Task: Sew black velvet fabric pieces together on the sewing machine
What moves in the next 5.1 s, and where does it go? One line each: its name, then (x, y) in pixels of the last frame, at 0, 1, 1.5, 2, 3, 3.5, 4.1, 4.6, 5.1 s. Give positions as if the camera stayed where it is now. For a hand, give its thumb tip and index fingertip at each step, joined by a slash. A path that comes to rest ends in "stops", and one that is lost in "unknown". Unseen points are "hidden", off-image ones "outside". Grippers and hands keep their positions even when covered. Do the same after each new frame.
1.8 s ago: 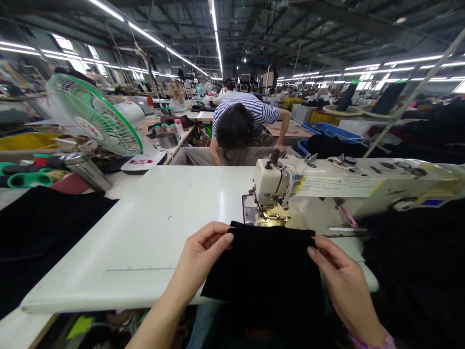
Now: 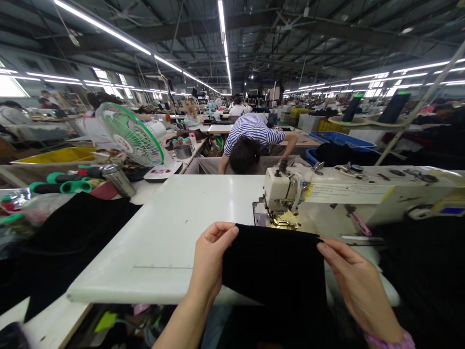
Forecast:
black velvet fabric piece: (275, 269) (261, 269) (250, 274) (253, 258) (250, 231) (247, 209) (243, 197) (231, 201) (233, 197)
left hand: (239, 228)/(235, 229) (236, 225)/(224, 218) (271, 227)/(272, 228) (268, 216)/(269, 215) (270, 275)/(283, 269) (266, 236)/(274, 235) (266, 218)/(272, 216) (256, 227)/(260, 216) (266, 226)/(271, 219)
right hand: (320, 246)/(319, 240) (309, 250)/(315, 245) (300, 309)/(285, 305) (301, 288)/(289, 287) (294, 273)/(280, 262) (282, 239)/(275, 234) (314, 237)/(307, 229) (457, 293)/outside outside

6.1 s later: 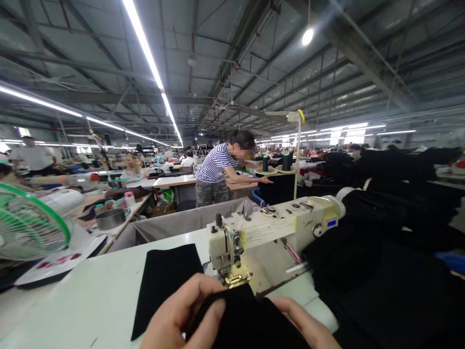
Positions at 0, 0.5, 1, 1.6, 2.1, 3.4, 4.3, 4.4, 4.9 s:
black velvet fabric piece: hidden (210, 270) outside (224, 327) outside outside outside outside (203, 348)

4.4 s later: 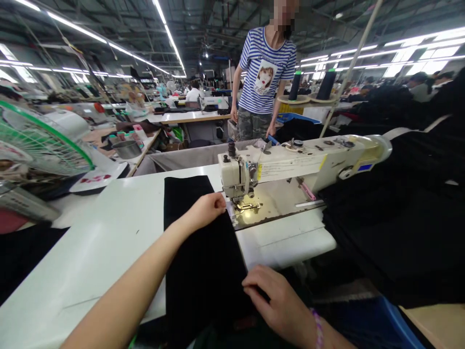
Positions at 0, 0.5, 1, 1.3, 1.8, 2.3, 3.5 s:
black velvet fabric piece: (205, 271) (216, 238) (217, 229) (214, 213) (209, 187) (204, 178) (196, 170)
left hand: (223, 210)/(222, 209) (229, 207)/(229, 206) (229, 207)/(228, 200) (244, 279)/(253, 275) (235, 239)/(243, 235) (229, 213)/(235, 211) (288, 243)/(311, 220)
right hand: (254, 288)/(245, 293) (259, 269)/(252, 274) (260, 269)/(249, 270) (259, 267)/(247, 264) (245, 234)/(237, 231) (241, 216)/(235, 215) (384, 236)/(386, 240)

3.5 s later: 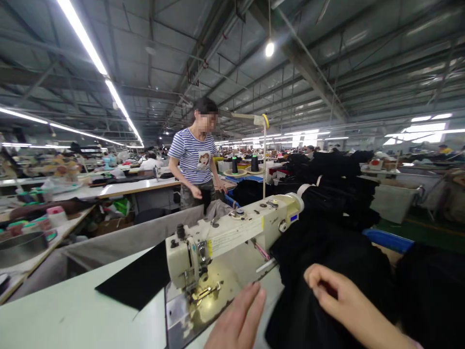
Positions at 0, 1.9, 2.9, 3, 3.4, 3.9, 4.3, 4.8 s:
black velvet fabric piece: (327, 286) outside outside outside outside outside outside outside
left hand: (254, 337)/(263, 295) outside outside outside outside outside outside outside
right hand: (316, 290)/(319, 294) outside (221, 319)/(225, 315) (223, 322)/(228, 313) (234, 312)/(235, 305) (232, 318)/(238, 307) (227, 308)/(230, 305) (228, 307)/(235, 301)

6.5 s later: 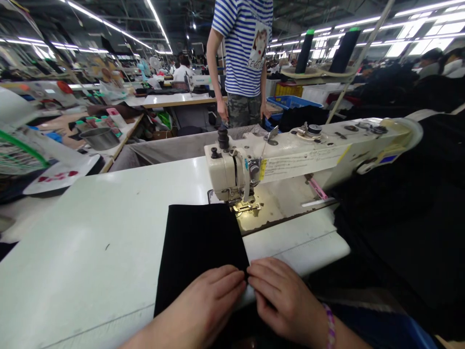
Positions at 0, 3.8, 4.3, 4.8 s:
black velvet fabric piece: (200, 247) (168, 199) stops
black velvet fabric piece: hidden (226, 262) (228, 269) (232, 280)
left hand: (238, 307)/(255, 299) (191, 237)/(197, 239) unknown
right hand: (261, 290)/(244, 285) (263, 234)/(257, 234) unknown

